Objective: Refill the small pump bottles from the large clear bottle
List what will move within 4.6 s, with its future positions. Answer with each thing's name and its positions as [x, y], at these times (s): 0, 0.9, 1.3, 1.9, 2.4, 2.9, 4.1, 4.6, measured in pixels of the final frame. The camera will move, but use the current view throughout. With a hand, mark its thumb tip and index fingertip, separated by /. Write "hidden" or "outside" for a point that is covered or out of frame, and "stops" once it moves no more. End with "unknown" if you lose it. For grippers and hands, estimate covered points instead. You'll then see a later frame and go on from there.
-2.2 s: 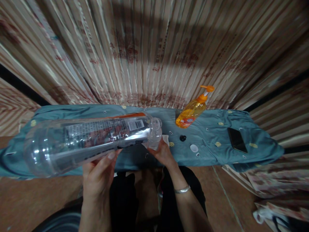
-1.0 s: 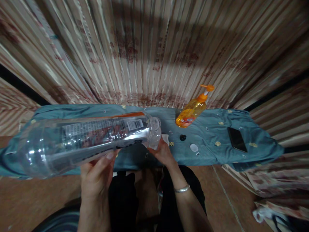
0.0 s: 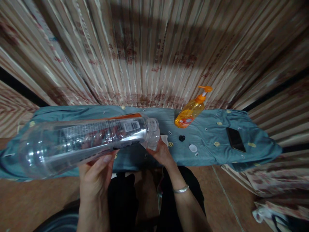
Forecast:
large clear plastic bottle: [89, 142] [90, 138] [91, 135] [90, 138] [89, 138] [92, 138] [91, 138] [95, 137]
left hand: [114, 150]/[87, 127] [118, 146]/[92, 122] [115, 142]/[97, 122] [115, 145]/[101, 131] [110, 145]/[98, 130] [115, 145]/[101, 126] [115, 146]/[99, 125] [114, 146]/[102, 129]

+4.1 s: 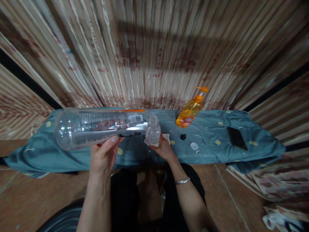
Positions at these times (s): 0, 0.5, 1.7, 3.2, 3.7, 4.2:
large clear plastic bottle: [104, 127] [107, 127] [108, 122] [105, 127] [103, 127] [103, 125]
left hand: [123, 133]/[110, 119] [123, 135]/[111, 122] [119, 131]/[110, 119] [117, 134]/[108, 123] [116, 134]/[105, 124] [115, 133]/[106, 124]

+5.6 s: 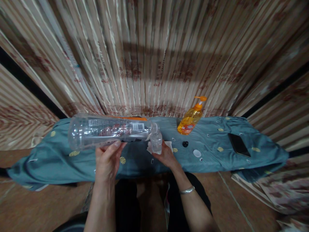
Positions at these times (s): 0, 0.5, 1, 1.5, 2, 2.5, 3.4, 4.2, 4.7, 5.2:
large clear plastic bottle: [111, 131] [110, 132] [110, 131] [111, 128] [114, 123] [116, 123] [115, 127] stops
left hand: [124, 139]/[112, 129] [124, 141]/[112, 131] [122, 139]/[114, 137] [124, 136]/[114, 132] [124, 131]/[112, 120] [127, 130]/[117, 120] [126, 136]/[115, 125] [129, 136]/[116, 123] stops

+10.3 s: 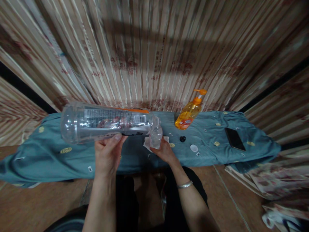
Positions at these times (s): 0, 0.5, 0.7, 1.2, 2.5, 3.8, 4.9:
large clear plastic bottle: [107, 123] [107, 123] [107, 123] [106, 122] [113, 121] stops
left hand: [125, 132]/[111, 118] [125, 132]/[111, 119] [125, 132]/[111, 118] [124, 131]/[111, 117] [126, 130]/[116, 121] [127, 128]/[115, 119] [143, 132]/[121, 116]

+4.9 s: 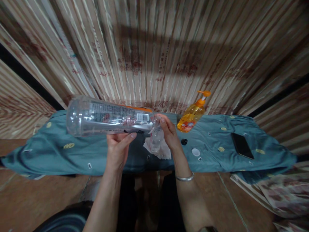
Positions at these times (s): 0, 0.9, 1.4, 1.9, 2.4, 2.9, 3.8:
left hand: [140, 132]/[121, 114] [140, 130]/[131, 129] [145, 132]/[132, 125] [145, 130]/[132, 121] [144, 130]/[132, 120] stops
right hand: [161, 118]/[152, 117] [161, 119]/[153, 117] [161, 118]/[153, 117] [161, 119]/[152, 116] [161, 119]/[152, 116] [163, 119]/[157, 113] [164, 127]/[162, 120]

